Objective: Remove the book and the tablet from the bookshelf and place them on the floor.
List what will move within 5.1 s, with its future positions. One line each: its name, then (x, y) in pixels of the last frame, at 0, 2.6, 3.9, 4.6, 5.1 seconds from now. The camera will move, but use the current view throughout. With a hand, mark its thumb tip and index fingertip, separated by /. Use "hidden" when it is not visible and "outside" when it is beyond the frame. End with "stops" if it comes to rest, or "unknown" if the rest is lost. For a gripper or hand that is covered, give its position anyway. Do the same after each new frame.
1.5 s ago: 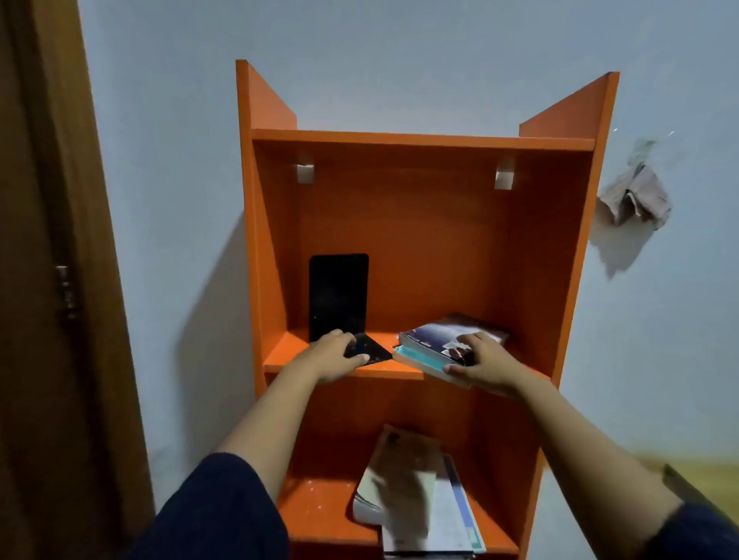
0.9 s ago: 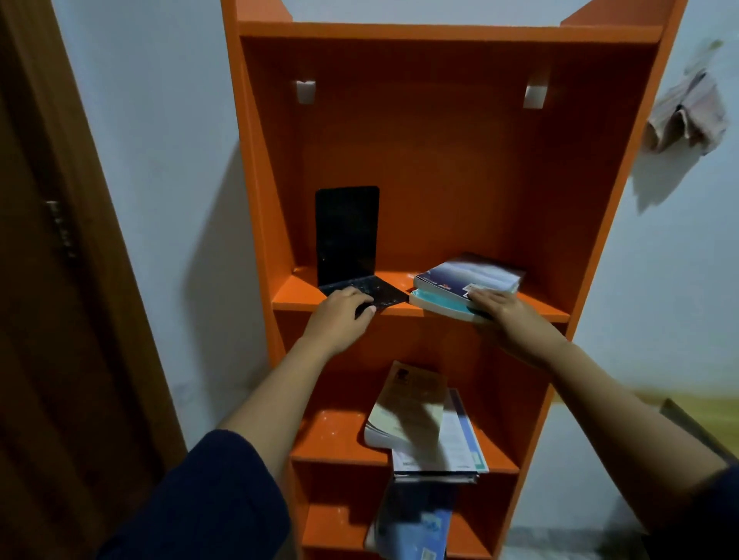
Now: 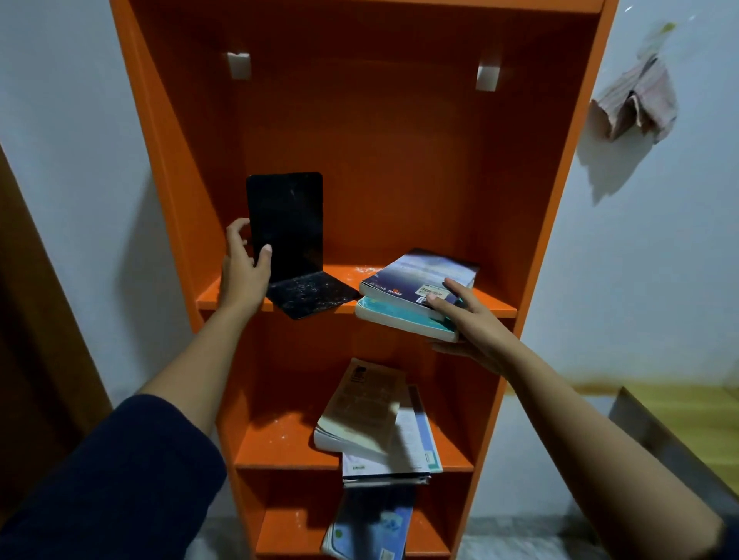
black L-shaped bookend (tablet): (289, 245) outside outside outside outside
purple and teal book stack: (416, 291) outside outside outside outside
left hand: (268, 245)/(251, 217) outside outside outside outside/(339, 544)
right hand: (429, 296)/(439, 277) outside outside outside (429, 479)/(441, 465)

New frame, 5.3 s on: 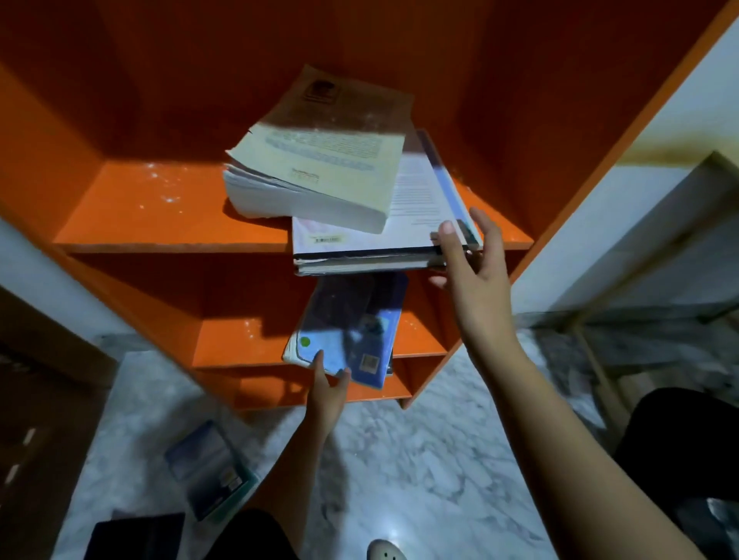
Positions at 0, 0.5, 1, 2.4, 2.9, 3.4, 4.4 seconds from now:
cream paperback and white book stack: (346, 173) (343, 176) (346, 172) (342, 181) (348, 175) (350, 177) (382, 207)
blue textbook bundle: (350, 326) (349, 326) (329, 339) (314, 348) (313, 347) (310, 347) (302, 357)
left hand: (347, 371)/(320, 354) (354, 362)/(316, 338) (321, 376)/(289, 349) (308, 371)/(271, 344) (307, 370)/(269, 345) (306, 370)/(270, 342) (307, 356)/(288, 335)
right hand: (445, 219)/(464, 201) (417, 229)/(445, 204) (419, 244)/(428, 227) (329, 230)/(430, 207) (322, 229)/(370, 163) (340, 232)/(347, 171) (431, 234)/(464, 190)

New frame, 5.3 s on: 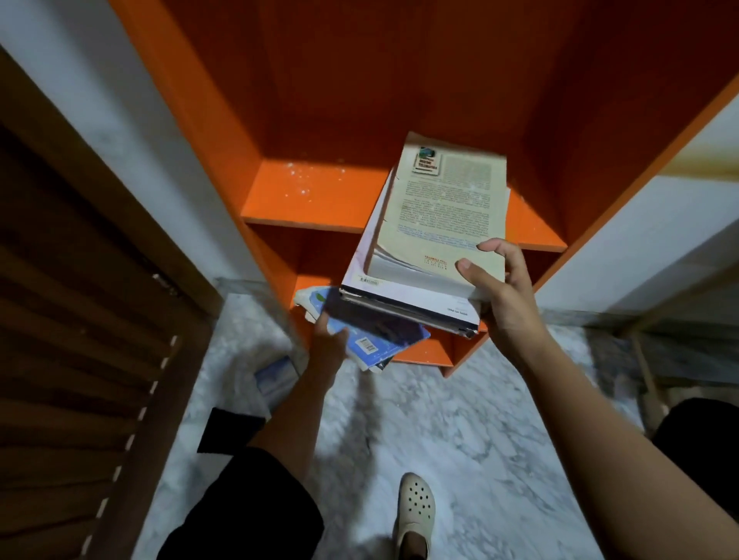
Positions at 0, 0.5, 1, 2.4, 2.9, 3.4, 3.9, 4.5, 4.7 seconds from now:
cream paperback and white book stack: (433, 231) (232, 369) (238, 399) (301, 430) (301, 430) (301, 430) (301, 430) (301, 430) hidden
blue textbook bundle: (364, 329) (164, 424) (129, 452) (266, 403) (282, 406) (280, 401) (278, 399) (261, 427) (261, 427)
left hand: (344, 336)/(335, 312) (169, 412)/(163, 388) (110, 466)/(95, 445) (256, 419)/(235, 414) (265, 429)/(241, 430) (272, 425)/(260, 418) (273, 422)/(264, 428) (272, 378)/(262, 372) (303, 350)/(295, 334)
right hand: (457, 265)/(477, 251) (266, 415)/(290, 397) (260, 409)/(265, 399) (281, 398)/(285, 385) (302, 411)/(298, 386) (304, 391)/(298, 379) (305, 397)/(308, 391) (310, 375)/(314, 353) (349, 349)/(359, 321)

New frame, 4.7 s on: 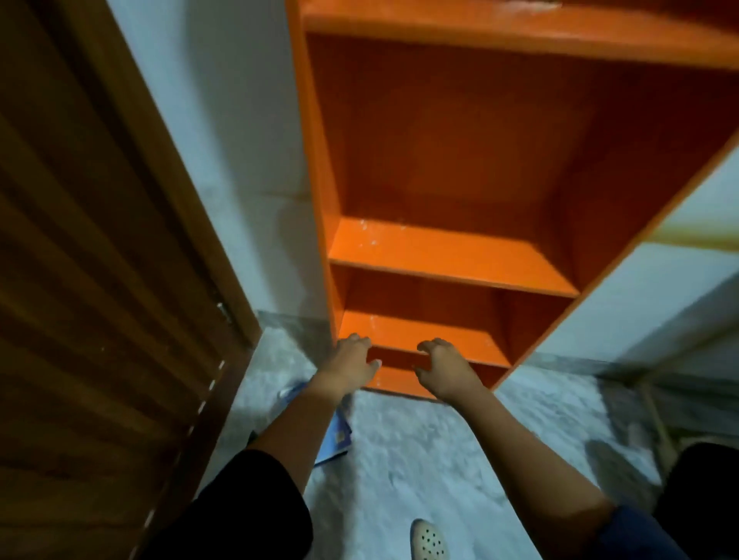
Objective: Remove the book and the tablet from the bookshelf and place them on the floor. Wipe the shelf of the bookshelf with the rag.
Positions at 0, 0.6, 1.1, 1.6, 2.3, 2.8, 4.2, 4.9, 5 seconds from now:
left hand: (378, 361)/(367, 350) (696, 283)/(679, 258) outside outside outside outside outside outside outside
right hand: (415, 362)/(420, 342) outside outside outside outside outside outside outside outside

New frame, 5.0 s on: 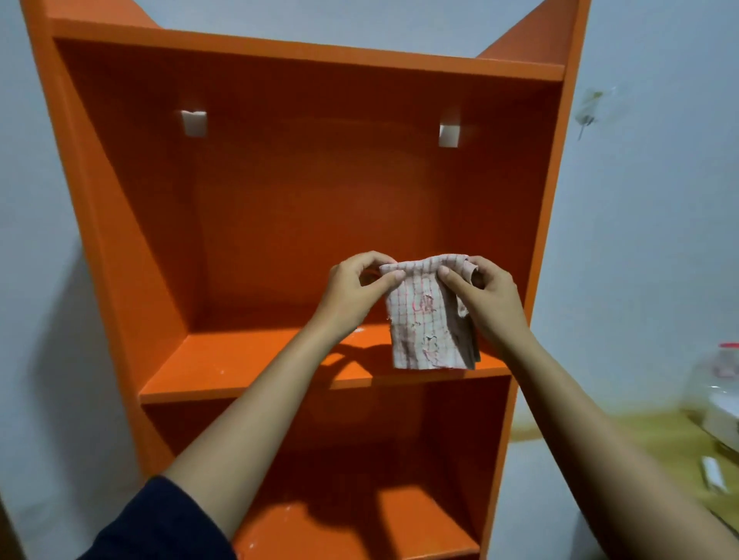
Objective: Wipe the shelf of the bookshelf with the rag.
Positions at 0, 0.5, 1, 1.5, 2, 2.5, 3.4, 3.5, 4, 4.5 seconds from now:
pink striped rag: (430, 312) (437, 338) (411, 332) (378, 324) (349, 335) (285, 342) (228, 352) (227, 357) (226, 376) (404, 337)
left hand: (401, 274)/(400, 270) (418, 321)/(417, 317) (350, 333)/(328, 322) (331, 342)/(313, 332) (168, 277)/(139, 244) (106, 269)/(58, 234) (107, 272)/(55, 241) (106, 273)/(55, 242) (113, 272)/(73, 239) (117, 278)/(73, 238)
right hand: (440, 268)/(440, 268) (452, 314)/(462, 301) (400, 324)/(408, 310) (353, 312)/(340, 306) (334, 330)/(317, 321) (276, 336)/(261, 323) (222, 358)/(193, 354) (223, 363)/(193, 362) (236, 362)/(222, 357) (418, 330)/(410, 313)

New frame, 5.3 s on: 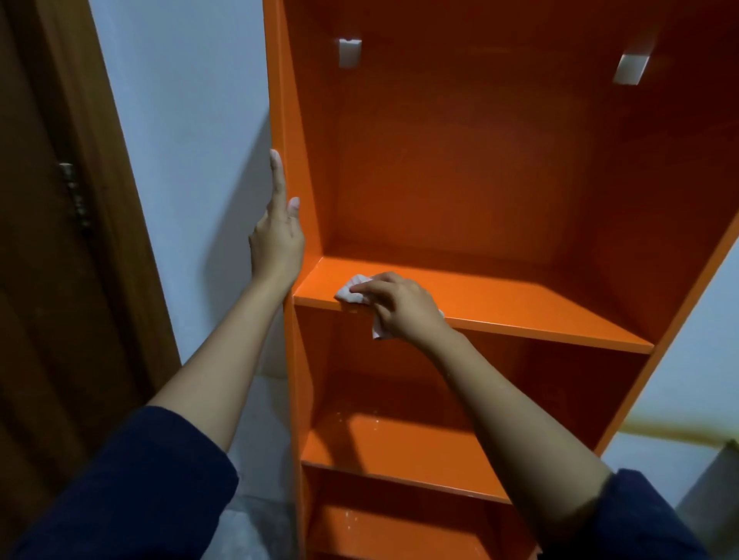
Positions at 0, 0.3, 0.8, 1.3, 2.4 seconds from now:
pink striped rag: (364, 299) (356, 303) (382, 262) (348, 256) (356, 400)
left hand: (293, 197)/(264, 156) (293, 201)/(264, 155) (294, 202)/(268, 162) (294, 203)/(275, 167) (291, 263)/(274, 223)
right hand: (371, 295)/(353, 287) (359, 289)/(342, 285) (384, 245)/(363, 237) (344, 249)/(328, 249) (369, 398)/(344, 394)

